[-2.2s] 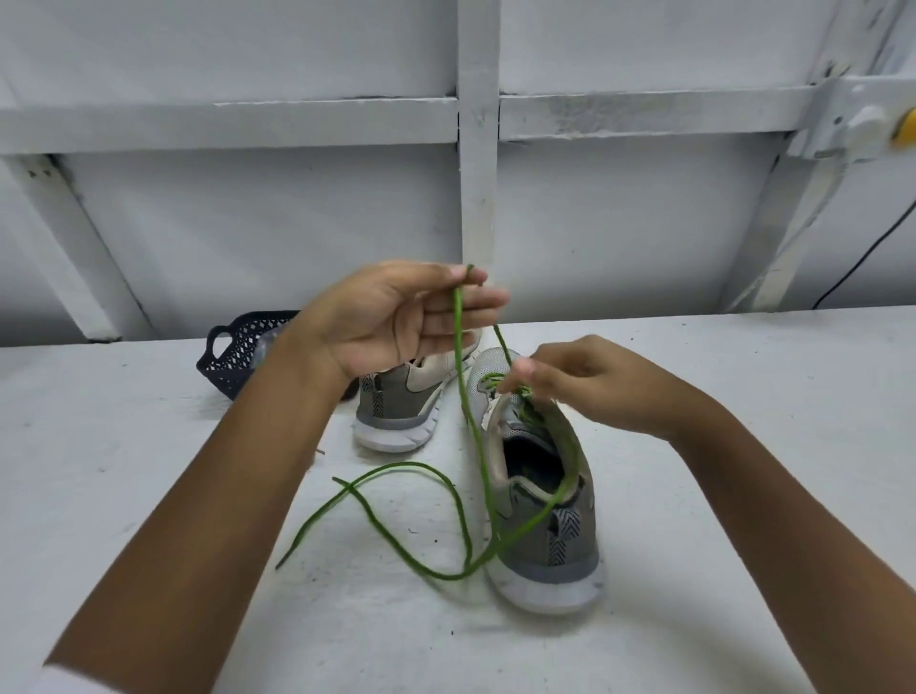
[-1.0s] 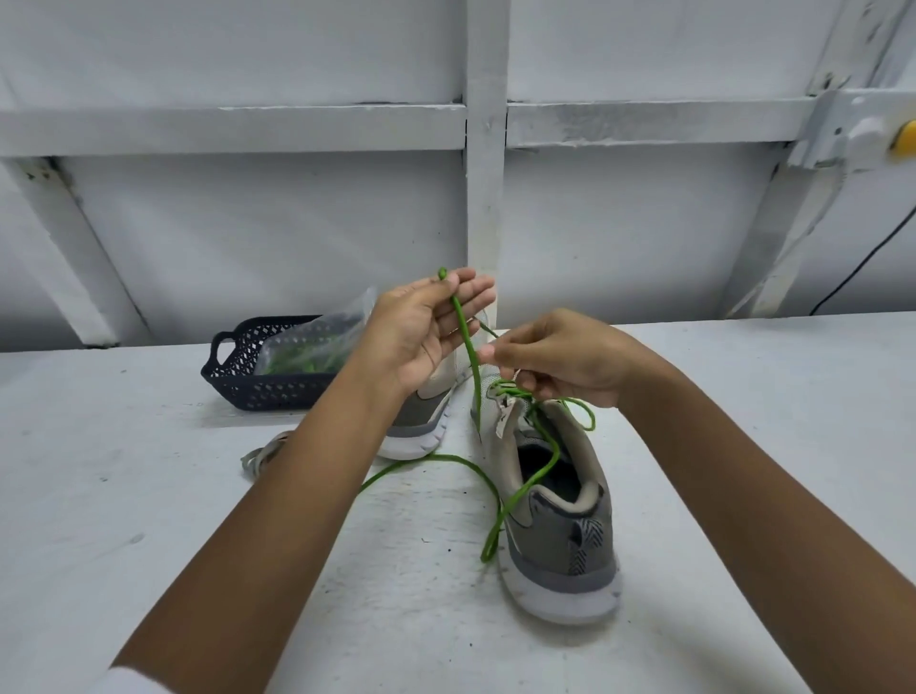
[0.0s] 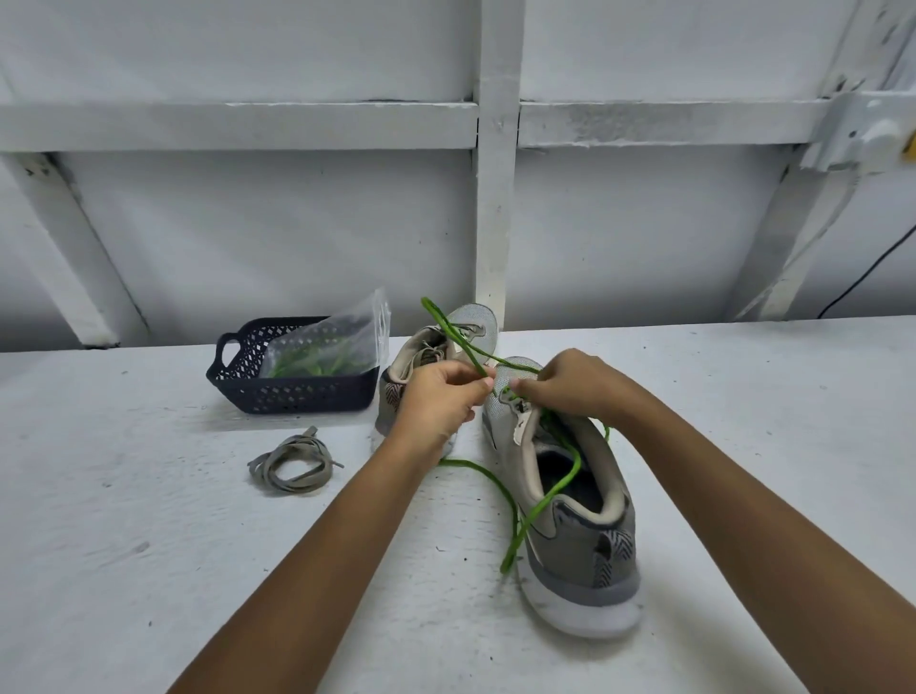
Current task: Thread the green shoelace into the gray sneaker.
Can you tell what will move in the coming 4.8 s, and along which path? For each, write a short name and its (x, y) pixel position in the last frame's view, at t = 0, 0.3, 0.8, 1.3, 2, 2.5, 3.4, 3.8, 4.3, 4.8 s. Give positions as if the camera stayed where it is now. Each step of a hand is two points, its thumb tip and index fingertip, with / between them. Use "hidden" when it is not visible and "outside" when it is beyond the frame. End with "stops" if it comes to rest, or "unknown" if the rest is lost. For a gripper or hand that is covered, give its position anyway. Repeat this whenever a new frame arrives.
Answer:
green shoelace: (512, 369) (520, 387) (521, 386) (521, 388) (527, 393) (545, 401) (542, 401) (529, 398) (522, 395) (554, 416)
left hand: (491, 380)/(497, 378) (498, 386)/(503, 379) (504, 384)/(505, 381) (515, 395)/(512, 403) (534, 428)/(507, 394) (517, 426)/(507, 391) (519, 428)/(524, 392) (518, 432)/(528, 400) (518, 432)/(536, 400) (518, 426)/(523, 393)
right hand: (505, 385)/(550, 407) (521, 401)/(527, 415) (521, 401)/(519, 408) (530, 403)/(513, 409) (555, 390)/(549, 400) (617, 366)/(627, 385) (578, 382)/(587, 407) (541, 414)/(544, 421) (540, 404)/(538, 414) (589, 431)/(597, 455)

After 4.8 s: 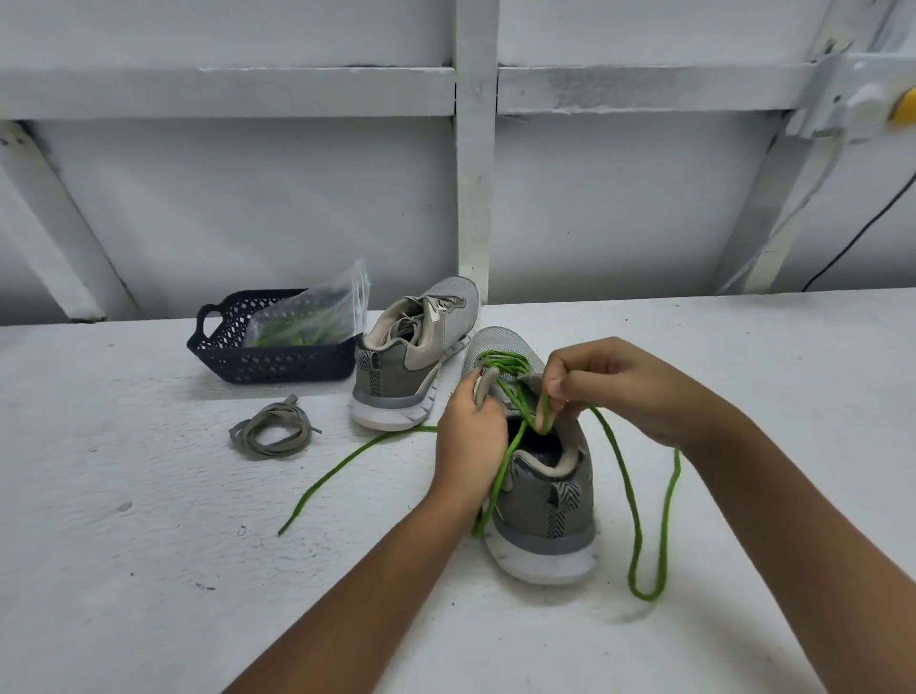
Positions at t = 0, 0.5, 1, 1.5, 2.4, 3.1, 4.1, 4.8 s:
green shoelace: (512, 375) (523, 346) (511, 360) stops
left hand: (488, 391)/(495, 360) (573, 358)/(554, 385) (413, 201)/(430, 207) (466, 246)/(477, 251) (530, 371)/(517, 382) (507, 376)/(521, 367) (523, 380)/(532, 393) (441, 310)/(450, 316)
right hand: (546, 389)/(552, 411) (525, 250)/(525, 255) (515, 305)/(496, 320) (520, 312)/(510, 327) (546, 347)/(538, 342) (532, 363)/(531, 355) (533, 365)/(527, 379) (531, 367)/(530, 379)

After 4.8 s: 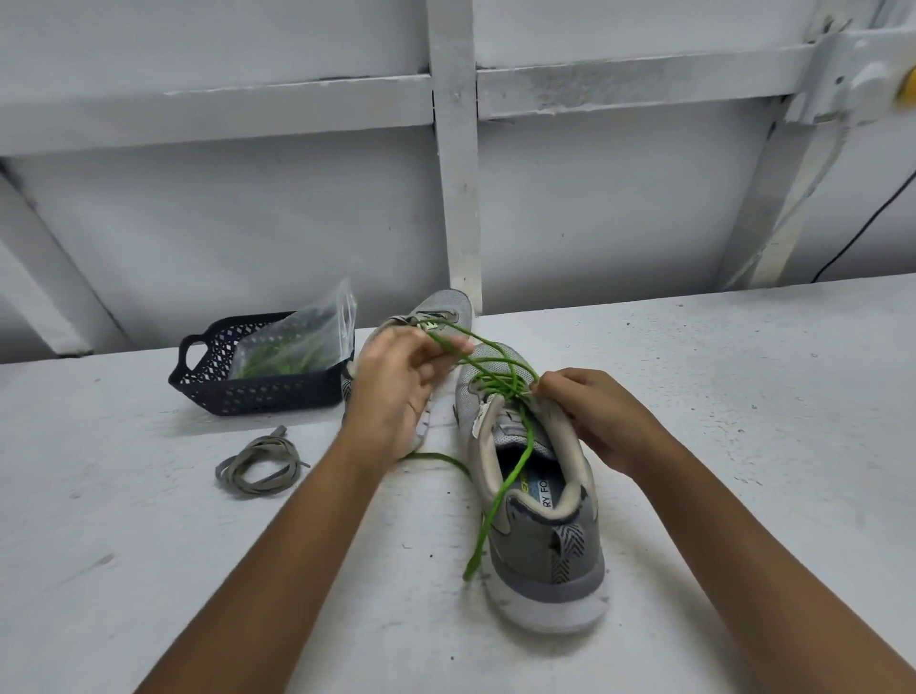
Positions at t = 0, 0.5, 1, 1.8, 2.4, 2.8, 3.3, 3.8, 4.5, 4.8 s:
green shoelace: (505, 384) (501, 384) (521, 385) (526, 428) (525, 441) (520, 403) (507, 393) (473, 393) (506, 388) (506, 386)
left hand: (426, 334)/(435, 341) (436, 348)/(440, 341) (512, 382)/(513, 390) (517, 390)/(511, 382) (518, 429)/(557, 434) (518, 439)/(507, 438) (483, 401)/(491, 386) (481, 248)/(497, 231) (485, 343)/(502, 364) (465, 381)/(484, 388)
right hand: (527, 387)/(526, 399) (531, 386)/(532, 403) (530, 387)/(532, 400) (530, 386)/(536, 410) (528, 387)/(532, 413) (534, 387)/(529, 400) (526, 388)/(522, 391) (454, 361)/(453, 393) (470, 316)/(479, 352) (545, 260)/(540, 274)

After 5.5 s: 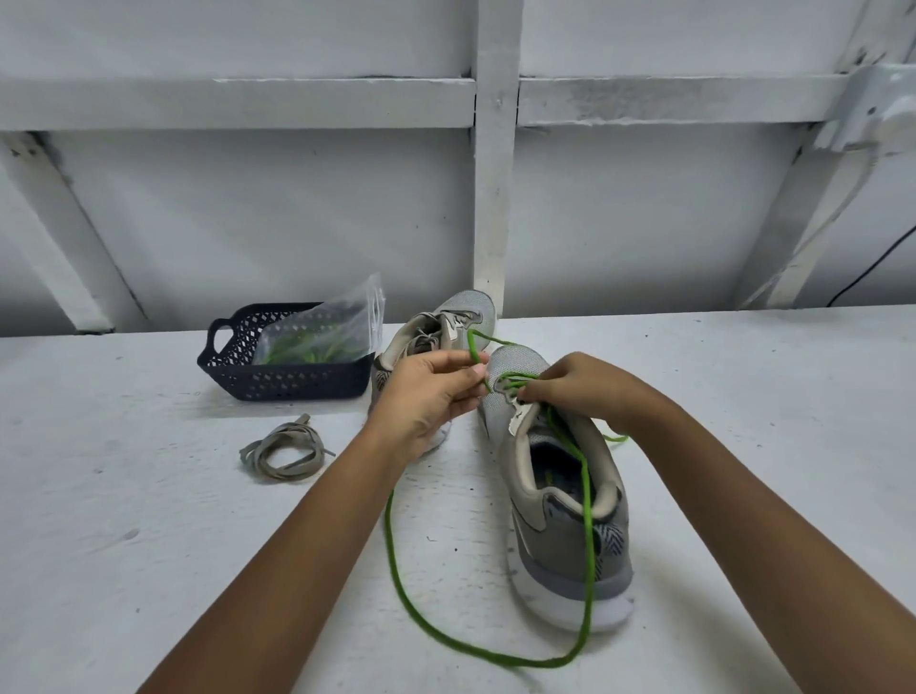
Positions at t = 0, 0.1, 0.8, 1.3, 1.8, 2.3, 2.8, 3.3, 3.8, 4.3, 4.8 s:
green shoelace: (518, 382) (517, 382) (516, 380) (518, 380) (518, 380) (521, 382) (533, 385) (537, 392) (528, 388) stops
left hand: (485, 370)/(491, 361) (489, 378)/(493, 364) (507, 383)/(506, 374) (508, 383)/(508, 374) (514, 389)/(516, 382) (539, 410)/(513, 376) (507, 417)/(512, 385) (505, 416)/(505, 382) (515, 420)/(516, 396) (514, 425)/(528, 435) (513, 411)/(526, 425)
right hand: (512, 392)/(539, 416) (520, 397)/(525, 414) (522, 398)/(516, 405) (521, 399)/(514, 408) (527, 393)/(508, 400) (527, 400)/(520, 414) (579, 342)/(574, 357) (601, 384)/(602, 422) (567, 370)/(562, 372) (514, 365)/(525, 376) (540, 383)/(537, 394)

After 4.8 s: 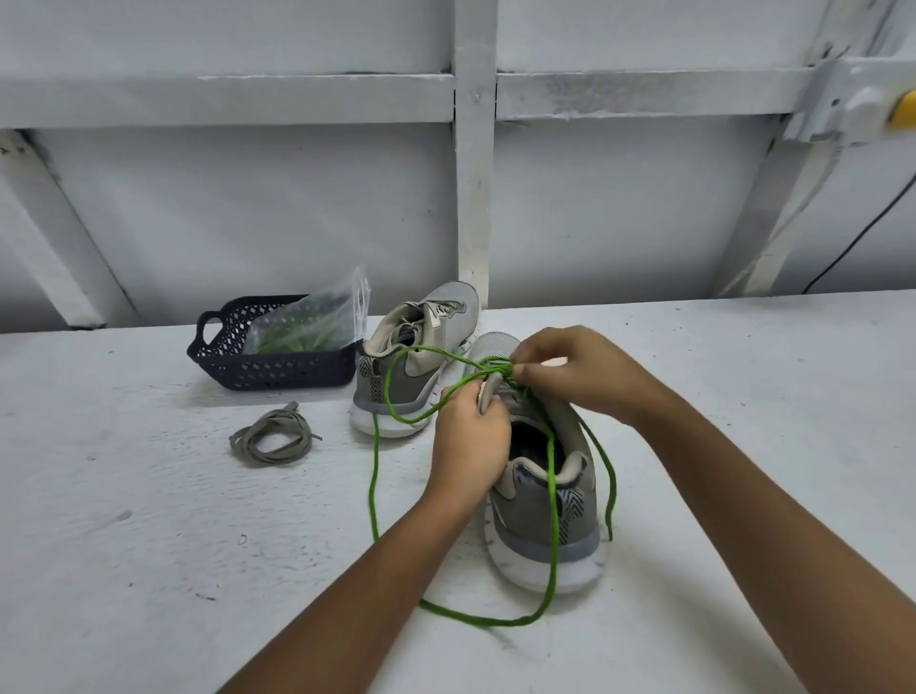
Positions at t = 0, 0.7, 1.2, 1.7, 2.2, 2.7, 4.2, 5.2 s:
green shoelace: (501, 369) (498, 368) (510, 376) (513, 370) (535, 358) (507, 367) (509, 359) (518, 364)
left hand: (491, 393)/(504, 406) (494, 394)/(499, 386) (493, 390)/(463, 348) (518, 357)/(493, 354) (455, 264)/(479, 280) (385, 247)/(394, 247) (509, 372)/(528, 390) (520, 388)/(527, 400)
right hand: (516, 365)/(513, 376) (501, 379)/(511, 381) (565, 416)/(570, 432) (515, 291)/(514, 315) (520, 297)/(488, 325) (535, 374)/(497, 365) (533, 359)/(544, 324) (531, 363)/(529, 358)

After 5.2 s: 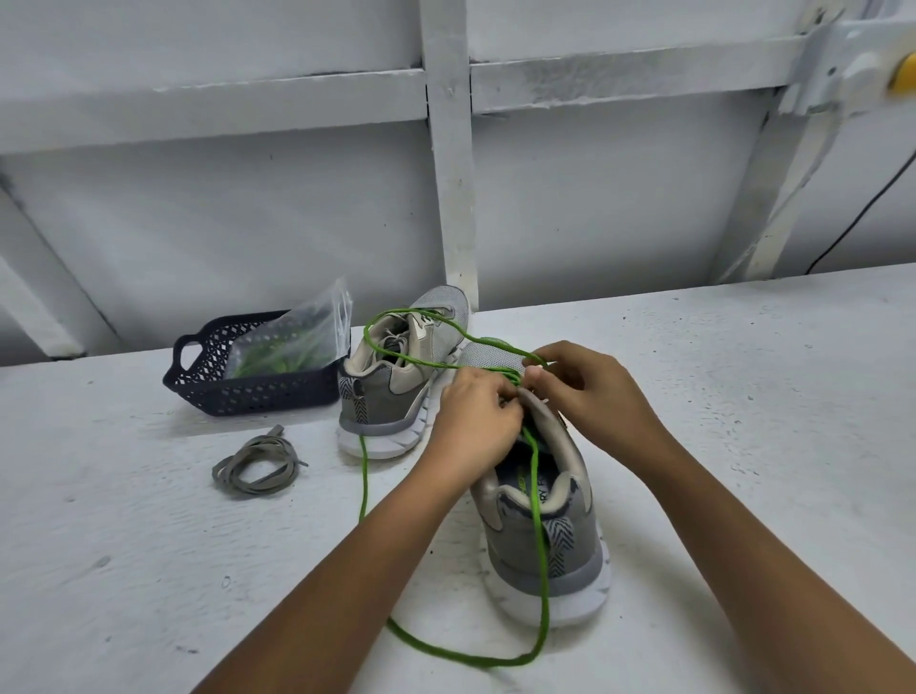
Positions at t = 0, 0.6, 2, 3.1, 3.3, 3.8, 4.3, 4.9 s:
green shoelace: (508, 373) (510, 380) (508, 389) (518, 402) (512, 390) (531, 414) (474, 381) (493, 388)
left hand: (512, 398)/(520, 411) (440, 339)/(453, 343) (502, 392)/(488, 405) (510, 410)/(518, 422) (517, 398)/(518, 413) (563, 461)/(523, 492) (474, 292)/(478, 297) (447, 320)/(478, 358)
right hand: (521, 373)/(520, 367) (540, 368)/(536, 384) (553, 362)/(555, 344) (530, 385)/(507, 362) (497, 421)/(489, 418) (595, 416)/(575, 441) (448, 440)/(438, 425) (487, 250)/(477, 277)

